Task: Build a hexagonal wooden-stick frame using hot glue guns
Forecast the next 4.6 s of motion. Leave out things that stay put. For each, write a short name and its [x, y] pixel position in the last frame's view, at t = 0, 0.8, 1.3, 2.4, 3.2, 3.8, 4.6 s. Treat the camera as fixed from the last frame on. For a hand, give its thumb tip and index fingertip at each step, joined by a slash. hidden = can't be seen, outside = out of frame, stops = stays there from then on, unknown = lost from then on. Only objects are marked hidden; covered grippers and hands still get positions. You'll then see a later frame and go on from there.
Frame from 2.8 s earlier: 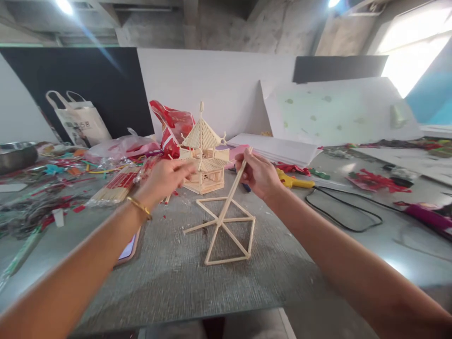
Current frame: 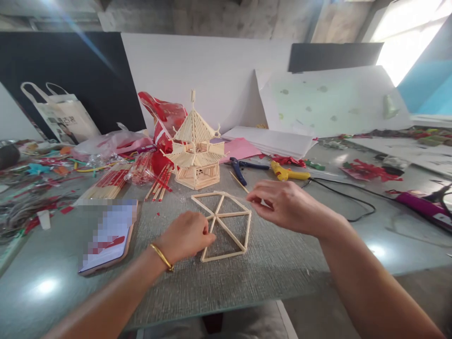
wooden stick: [211, 227] [211, 227] [210, 228] [232, 256] stops
left hand: [213, 236]/[203, 248] [210, 241]/[204, 248] [210, 241]/[204, 249] [219, 257]/[218, 263] [218, 257]/[220, 263] [221, 259]/[222, 264] [221, 261]/[222, 263]
right hand: [255, 203]/[251, 207] [255, 250]/[246, 259] [246, 252]/[241, 260] [252, 244]/[248, 251] [253, 253]/[251, 257] stops

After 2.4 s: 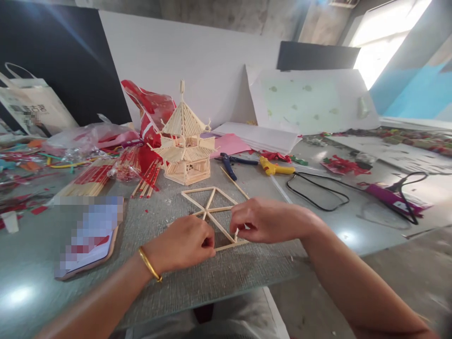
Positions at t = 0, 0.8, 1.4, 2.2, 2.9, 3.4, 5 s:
wooden stick: [223, 248] [224, 247] [224, 248] [223, 248] [224, 248] [223, 248] [210, 186]
left hand: [210, 250]/[209, 256] [209, 250]/[211, 256] [212, 251]/[213, 256] [212, 254]/[213, 255] [212, 254]/[213, 257] [212, 254]/[215, 257] [196, 195]/[196, 200]
right hand: [242, 235]/[239, 242] [243, 243]/[241, 248] [246, 245]/[242, 249] [244, 245]/[240, 249] [245, 245]/[240, 249] [245, 246]/[239, 249] [234, 153]/[239, 154]

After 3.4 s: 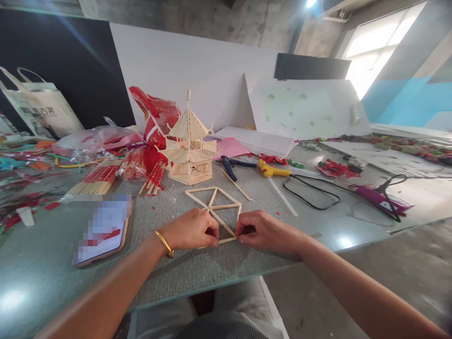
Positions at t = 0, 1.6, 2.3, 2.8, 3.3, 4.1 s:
wooden stick: [225, 240] [214, 184] [203, 172] [207, 178] [213, 184] [208, 183]
blue-handled cutters: [232, 166] [232, 166] [251, 188] [275, 214] [262, 217] [241, 215]
left hand: [216, 244]/[218, 247] [201, 191]/[201, 196] [193, 181]/[193, 187] [200, 186]/[200, 193] [205, 190]/[206, 196] [201, 191]/[201, 188]
right hand: [245, 238]/[240, 241] [235, 155]/[240, 156] [224, 153]/[232, 156] [277, 202]/[279, 226] [266, 233]/[259, 230] [245, 229]/[243, 228]

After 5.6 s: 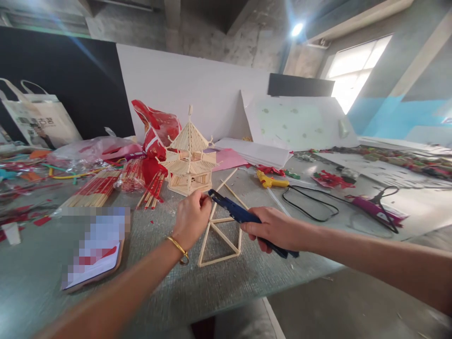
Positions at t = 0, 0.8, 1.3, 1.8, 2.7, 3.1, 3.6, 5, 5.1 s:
wooden stick: [215, 191] [230, 181] [232, 182] [224, 185] [226, 221] [223, 220] [220, 221] [212, 213] [212, 213]
blue-handled cutters: [247, 219] hidden hidden hidden [231, 177] stops
left hand: [208, 199]/[210, 204] [232, 184]/[227, 180] [234, 185]/[229, 184] [224, 187]/[224, 192] [229, 229]/[225, 228] [220, 225]/[219, 229] [222, 226]/[217, 233] [221, 209]/[217, 209] [220, 208]/[217, 208]

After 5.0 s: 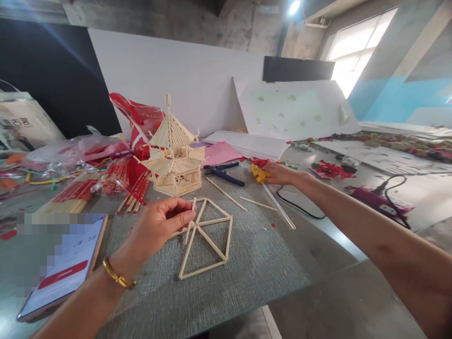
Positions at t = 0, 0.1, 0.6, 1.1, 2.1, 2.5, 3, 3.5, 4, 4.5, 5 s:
wooden stick: [191, 219] [191, 219] [196, 233] [170, 205] [169, 204] [170, 205] [177, 228] [189, 233] stops
yellow hot glue gun: [259, 172] [259, 168] [246, 152] [236, 233] [215, 269] [216, 266] [216, 265] [214, 264] [217, 267] stops
left hand: [200, 214]/[197, 213] [198, 213]/[197, 212] [202, 217]/[196, 222] [176, 195]/[173, 202] [174, 195]/[171, 203] [174, 196]/[173, 204] [181, 222]/[182, 225] [190, 242]/[186, 248] [188, 242]/[184, 255] [190, 243]/[184, 256] [191, 243]/[184, 255]
right hand: [264, 178]/[263, 176] [267, 175]/[263, 170] [248, 165]/[251, 152] [248, 249]/[240, 239] [227, 289]/[228, 272] [228, 285]/[229, 270] [226, 279]/[231, 268] [225, 281]/[230, 270] [228, 284]/[230, 271] [230, 286]/[234, 273] [230, 286]/[236, 273]

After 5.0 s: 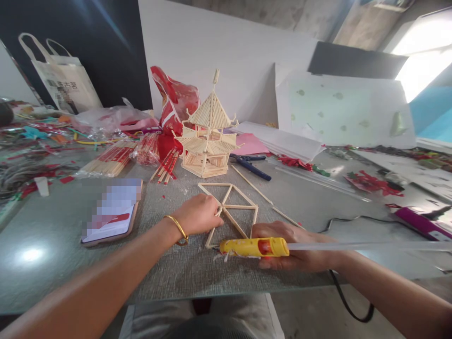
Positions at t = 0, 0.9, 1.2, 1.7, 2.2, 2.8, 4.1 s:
yellow hot glue gun: [255, 247] [259, 246] [265, 247] [277, 246] [291, 247] [295, 247] [281, 251]
right hand: [261, 266]/[265, 257] [264, 264]/[266, 255] [271, 266]/[275, 259] [283, 264]/[289, 262] [295, 263]/[301, 261] [299, 264]/[310, 264] [287, 267]/[294, 262]

